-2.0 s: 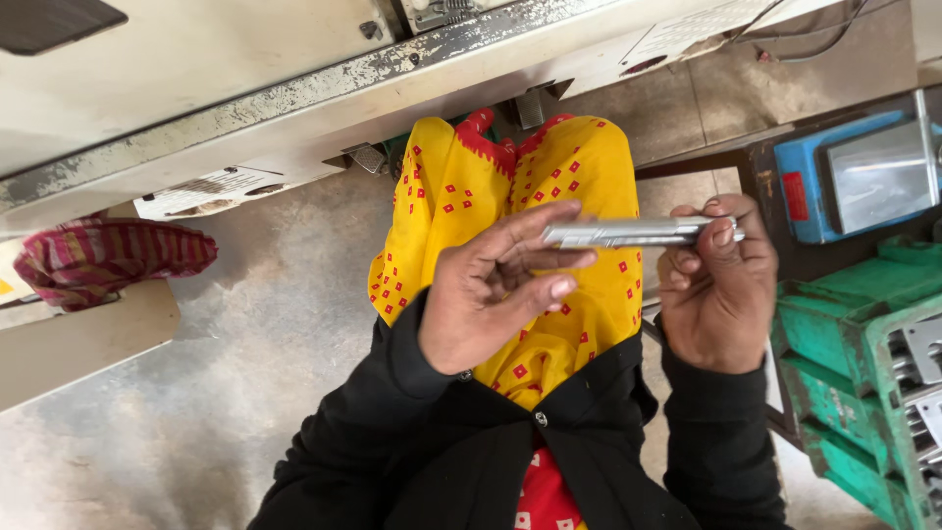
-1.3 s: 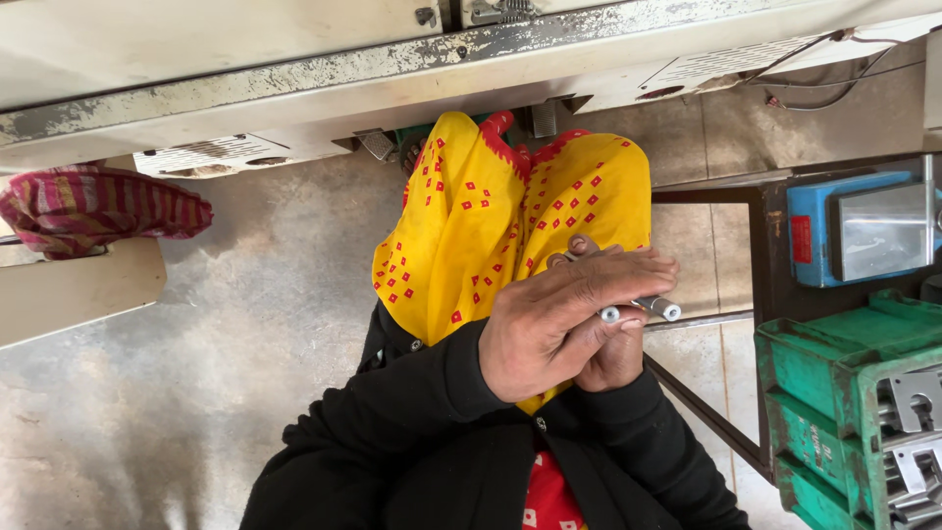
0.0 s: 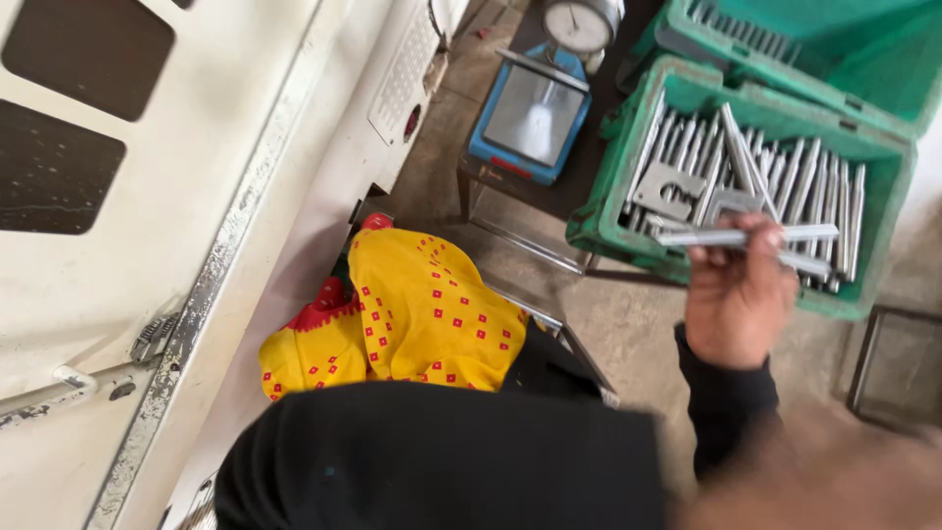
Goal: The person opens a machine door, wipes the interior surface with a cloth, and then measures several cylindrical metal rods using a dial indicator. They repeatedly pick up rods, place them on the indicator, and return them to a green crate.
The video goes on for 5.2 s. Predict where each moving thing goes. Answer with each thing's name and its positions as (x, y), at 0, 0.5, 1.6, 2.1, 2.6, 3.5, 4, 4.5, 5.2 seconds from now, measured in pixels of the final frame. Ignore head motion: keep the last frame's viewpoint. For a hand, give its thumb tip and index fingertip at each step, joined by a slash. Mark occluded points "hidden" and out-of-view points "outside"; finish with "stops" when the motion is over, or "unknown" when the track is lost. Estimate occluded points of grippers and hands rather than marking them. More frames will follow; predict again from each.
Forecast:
pair of machined steel rods: (748, 244) (883, 134) (687, 61) (678, 60) (670, 52) hidden hidden hidden hidden
left hand: (776, 460)/(853, 399) (480, 396)/(481, 328) (325, 376)/(311, 361) (348, 360)/(334, 345) (358, 363)/(342, 347) (375, 369)/(359, 352) (381, 364)/(365, 347) (384, 360)/(368, 341) (334, 383)/(322, 355)
right hand: (773, 229)/(741, 229) (861, 120)/(843, 131) (664, 65)/(693, 5) (667, 67)/(670, 6) (660, 71)/(656, 53) (715, 45)/(696, 25) (696, 93)/(711, 44) (691, 103)/(701, 25) (755, 66)/(774, 62)

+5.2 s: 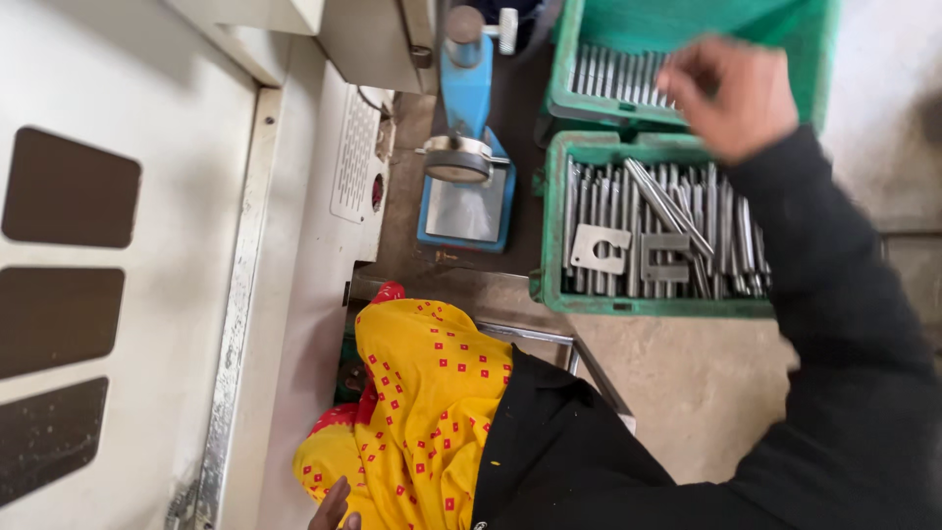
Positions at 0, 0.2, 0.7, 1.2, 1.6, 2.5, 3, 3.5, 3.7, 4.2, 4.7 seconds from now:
square gauge plate with round hole: (601, 247) (601, 247) (599, 245) (672, 251) (455, 289) (443, 206) (436, 217) stops
slotted dark metal gauge plate: (665, 256) (665, 256) (665, 256) (665, 256) (665, 256) (665, 256) (665, 256) (665, 256) (665, 256) (672, 249) (491, 313)
left hand: (366, 470)/(349, 444) (360, 477)/(346, 440) (361, 502)/(353, 465) (373, 504)/(362, 466) (385, 511)/(371, 471) (399, 528)/(381, 493) (394, 517)/(378, 481) (385, 523)/(369, 487) (370, 517)/(355, 479) (378, 500)/(364, 463) (391, 505)/(376, 468)
right hand: (657, 90)/(676, 80) (633, 196)/(657, 171) (599, 239)/(621, 207) (680, 224)/(695, 201) (494, 252)/(492, 240) (462, 194)/(457, 200) (507, 227)/(483, 161) (519, 292)/(500, 270) (556, 307)/(561, 286) (664, 239)/(695, 214) (513, 283)/(506, 271)

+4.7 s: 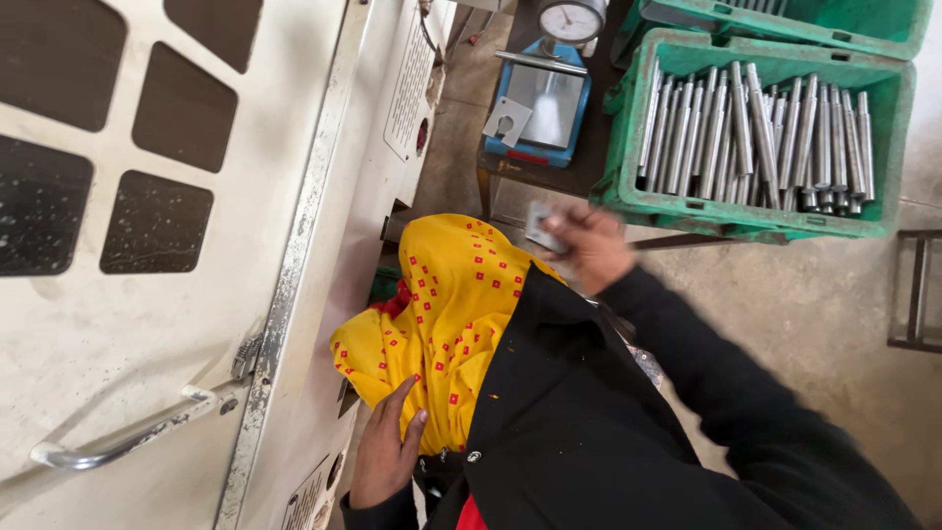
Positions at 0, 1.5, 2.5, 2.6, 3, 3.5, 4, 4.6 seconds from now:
slotted dark metal gauge plate: (546, 228) (653, 156) (653, 156) (653, 156) (653, 156) hidden hidden hidden
steel rod: hidden hidden (770, 60) (749, 79) (724, 121) (768, 93) (391, 409) (376, 482)
steel rod: hidden hidden (727, 127) (727, 127) (741, 113) (761, 92) (402, 395) (370, 466)
left hand: (421, 414)/(408, 381) (427, 415)/(413, 383) (433, 419)/(416, 389) (434, 418)/(416, 390) (428, 413)/(410, 385) (413, 401)/(404, 377) (382, 391)/(399, 361) (355, 472)/(360, 455)
right hand: (565, 211)/(559, 200) (717, 139)/(727, 138) (755, 72)/(755, 72) (733, 93)/(742, 95) (709, 123)/(739, 115) (802, 54)/(783, 58) (460, 409)/(432, 416) (399, 481)/(345, 475)

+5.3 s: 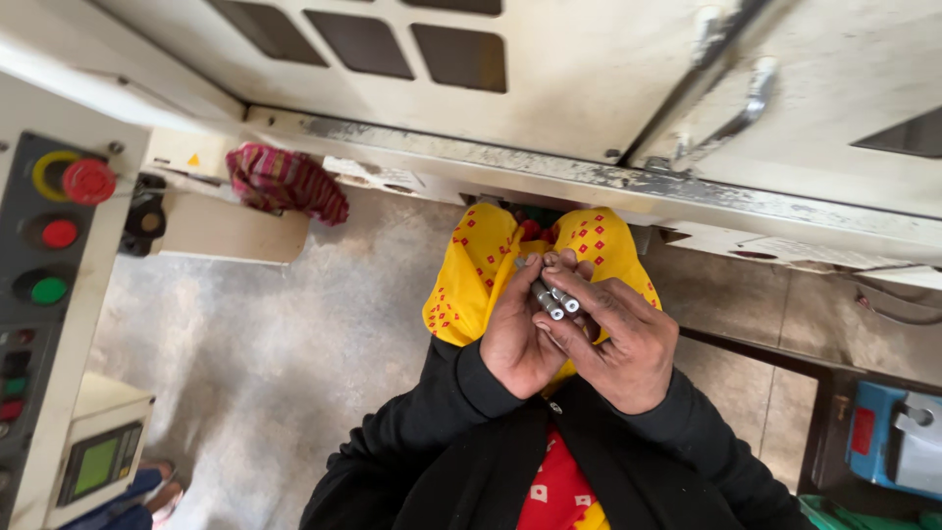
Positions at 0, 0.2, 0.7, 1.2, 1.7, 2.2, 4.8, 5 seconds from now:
steel rod: (543, 297) (518, 274) (528, 291) (510, 295) (529, 270) (523, 284) outside outside
steel rod: (558, 293) (541, 272) (552, 280) (612, 240) (544, 273) (535, 276) (765, 56) (714, 110)
cream sliding machine door with warning labels: (471, 74) (471, 74) (471, 74) (471, 74) (471, 74) (471, 74) outside outside
left hand: (530, 259)/(554, 262) (523, 252)/(540, 249) (514, 261)/(538, 263) (516, 272)/(539, 262) (515, 267)/(548, 254) (510, 259)/(529, 246) outside outside
right hand: (544, 324)/(559, 272) (568, 320)/(575, 275) (577, 305)/(576, 275) (626, 275)/(618, 257) (571, 311)/(537, 302) (553, 326)/(562, 283) (717, 47)/(741, 30) (702, 67)/(724, 48)

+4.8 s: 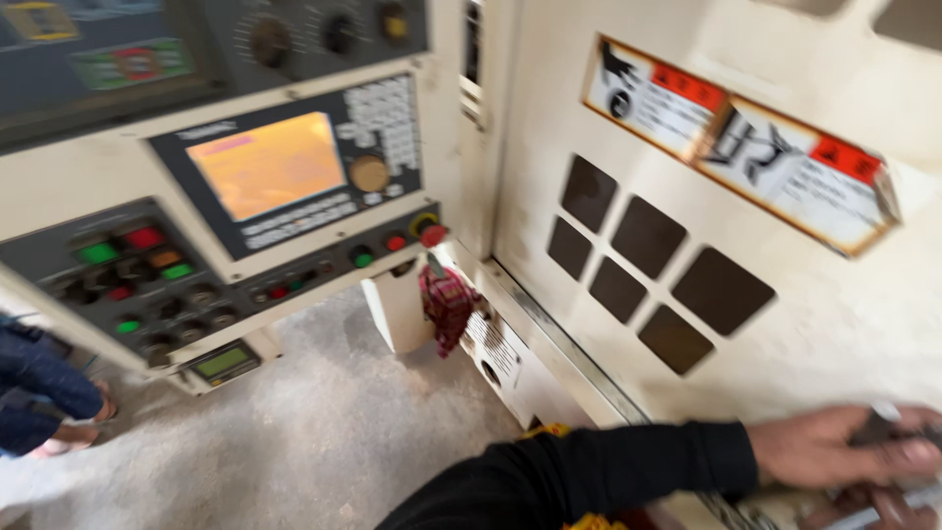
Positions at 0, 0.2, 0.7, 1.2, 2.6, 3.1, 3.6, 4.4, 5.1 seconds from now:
steel rod: (879, 423) (849, 427) (800, 418) (739, 381) (515, 199) (504, 207) (503, 192) (501, 193) hidden
steel rod: (890, 515) (826, 524) (803, 528) (798, 524) outside outside outside outside outside
cream sliding machine door with warning labels: (692, 221) (701, 246) (711, 253) (682, 227) (527, 116) (526, 142) (519, 143) (512, 137) (510, 160)
left hand: (904, 446)/(928, 458) (903, 461)/(938, 472) (862, 460)/(912, 468) (799, 397)/(829, 387) (538, 177)/(545, 170) (520, 181)/(524, 165) (521, 171)/(525, 156) (512, 177)/(507, 156) (673, 184)/(671, 173)
right hand: (846, 477)/(874, 480) (827, 482)/(853, 482) (813, 488)/(815, 488) (811, 487)/(809, 482) (810, 511)/(813, 520) outside outside/(823, 529) (825, 507)/(820, 510) outside

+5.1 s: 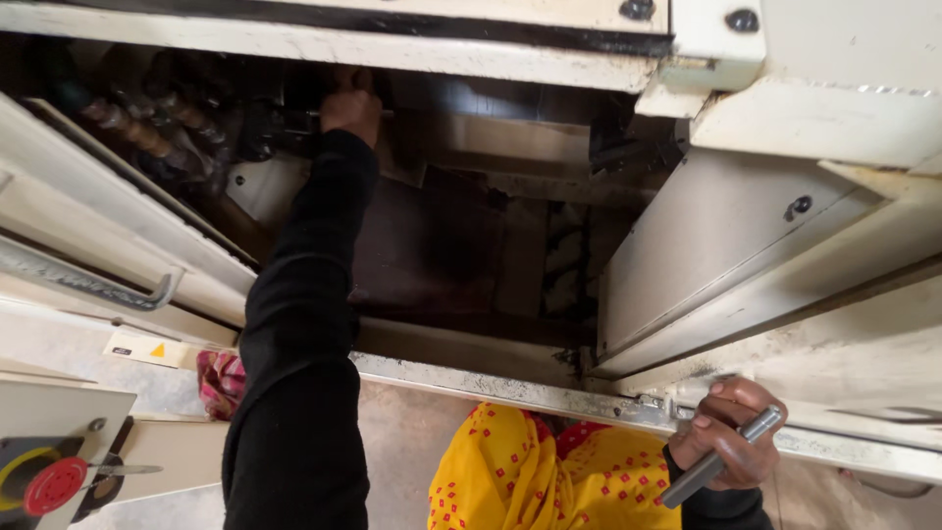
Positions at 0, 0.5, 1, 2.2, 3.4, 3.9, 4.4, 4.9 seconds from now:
steel rod: hidden hidden (556, 418) (654, 385) (658, 403) (659, 408) stops
steel rod: (720, 458) (689, 408) outside hidden hidden hidden hidden hidden
machined steel rod: (341, 113) (529, 276) (596, 425) outside outside outside outside outside
left hand: (377, 88)/(367, 74) (531, 273)/(540, 251) (589, 418)/(602, 414) (666, 394)/(662, 367) (676, 408)/(673, 387) stops
right hand: (700, 414)/(700, 420) (678, 357)/(666, 374) outside/(679, 517) outside outside outside outside outside

